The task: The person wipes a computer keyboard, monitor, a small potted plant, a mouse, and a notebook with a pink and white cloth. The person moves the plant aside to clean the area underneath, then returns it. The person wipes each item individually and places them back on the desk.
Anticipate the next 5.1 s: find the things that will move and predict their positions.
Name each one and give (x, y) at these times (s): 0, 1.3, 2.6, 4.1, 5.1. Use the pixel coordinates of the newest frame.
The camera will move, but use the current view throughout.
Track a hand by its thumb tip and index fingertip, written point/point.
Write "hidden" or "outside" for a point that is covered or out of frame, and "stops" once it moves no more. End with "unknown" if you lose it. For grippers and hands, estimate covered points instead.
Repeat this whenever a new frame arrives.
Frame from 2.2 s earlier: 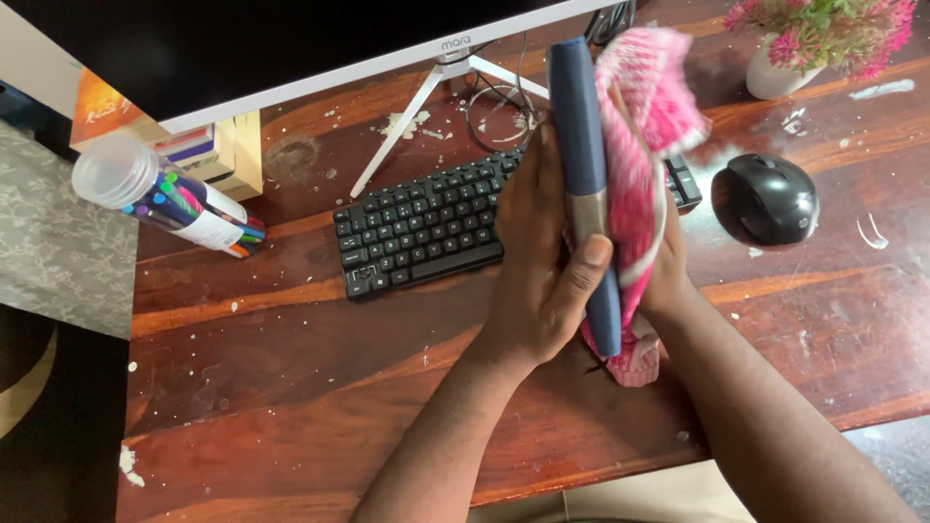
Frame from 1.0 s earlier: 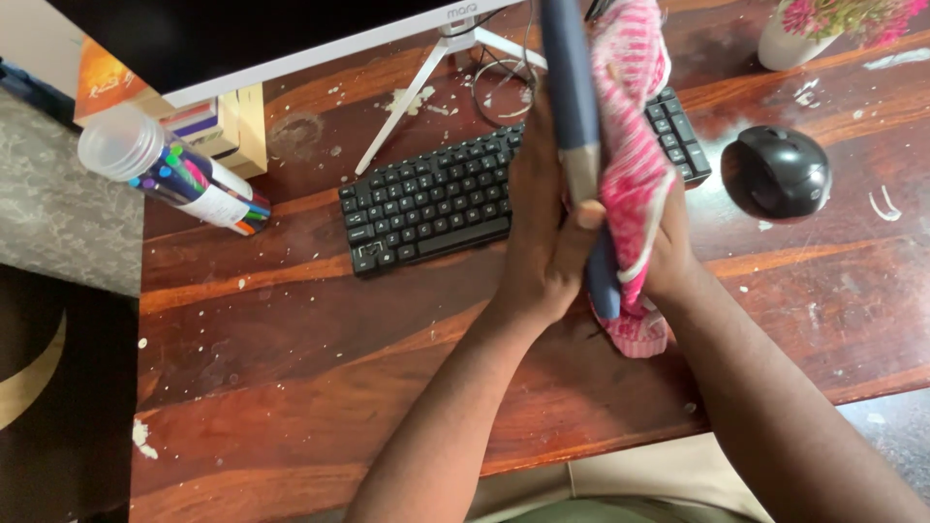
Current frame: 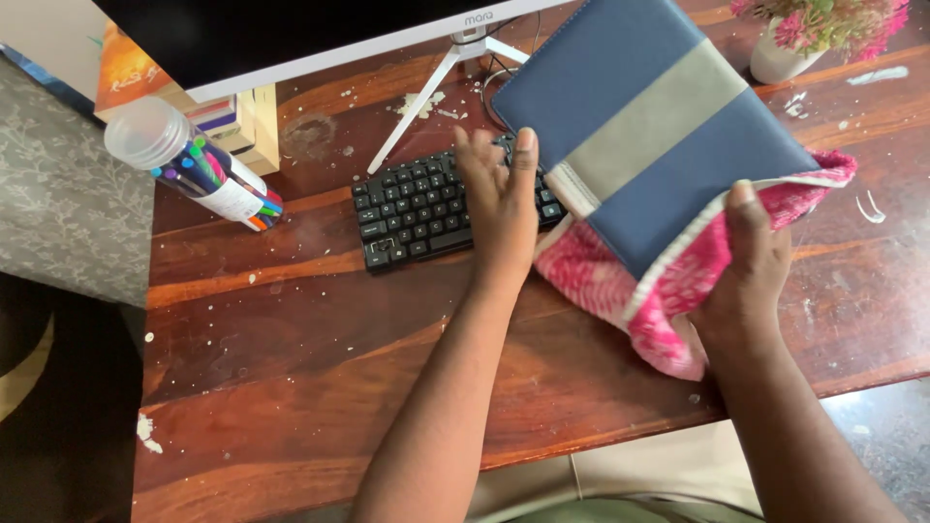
blue notebook with grey band: (651, 128) (516, 119) (470, 109) (465, 118) (456, 205)
pink and white cloth: (676, 276) (599, 218) (565, 243) (562, 263) (540, 253)
left hand: (530, 136)/(493, 111) (479, 140)/(512, 134) (464, 134)/(487, 148) (469, 145)/(496, 143) (406, 134)/(430, 110)
right hand: (740, 190)/(725, 162) (519, 230)/(533, 140) (494, 189)/(490, 113) (525, 203)/(502, 142) (514, 251)/(486, 206)

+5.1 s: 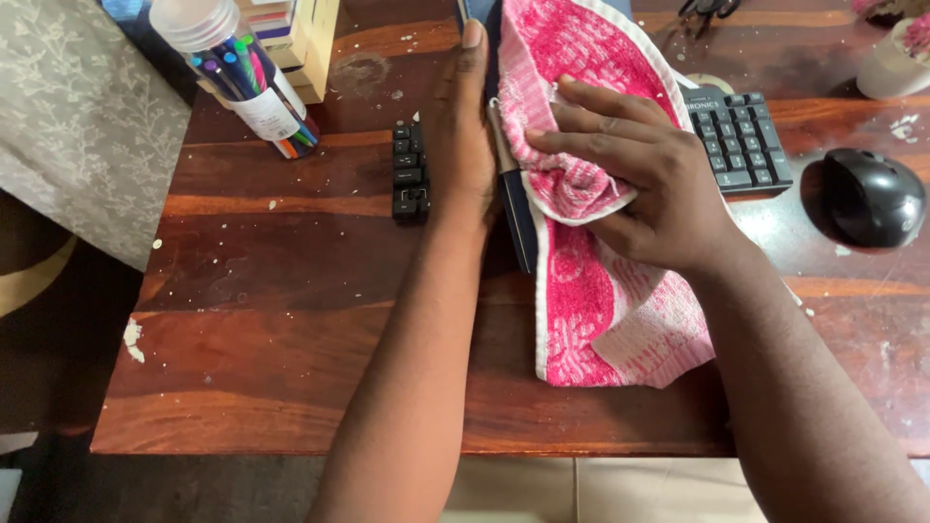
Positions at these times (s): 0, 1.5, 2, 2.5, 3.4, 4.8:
blue notebook with grey band: (507, 153) (534, 105) (472, 135) (614, 57) (622, 52) outside
pink and white cloth: (599, 211) (614, 253) (587, 230) (673, 192) (694, 158) (557, 334)
left hand: (469, 53)/(499, 40) (539, 89)/(568, 103) (409, 78)/(453, 77) (472, 42)/(482, 89) (568, 75)/(599, 81) (367, 75)/(416, 32)
right hand: (567, 206)/(546, 140) (538, 203)/(569, 72) (558, 201)/(528, 140) (765, 80)/(776, 81) (618, 112)/(670, 7) (546, 277)/(532, 222)

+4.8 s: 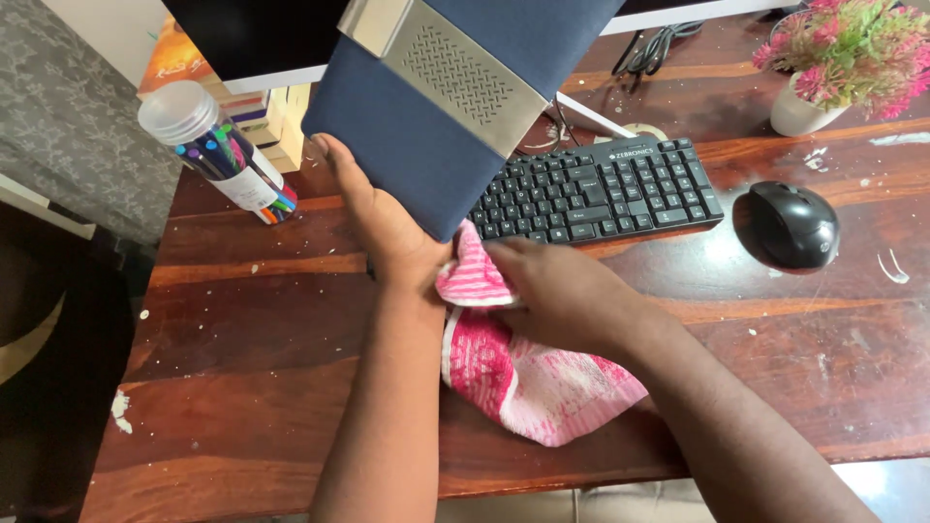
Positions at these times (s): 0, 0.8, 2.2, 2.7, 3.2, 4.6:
blue notebook with grey band: (453, 80) (619, 147) outside outside stops
pink and white cloth: (520, 363) (551, 368) (551, 368) (525, 362) (275, 400) (225, 391)
left hand: (318, 146)/(364, 102) (443, 114)/(495, 108) (703, 299)/(677, 286) (589, 421)/(592, 331) (292, 367)/(287, 335) (454, 297)/(410, 243)
right hand: (500, 313)/(485, 262) (887, 132)/(712, 114) outside (731, 266)/(746, 238) (637, 281)/(643, 256) (610, 256)/(648, 192)

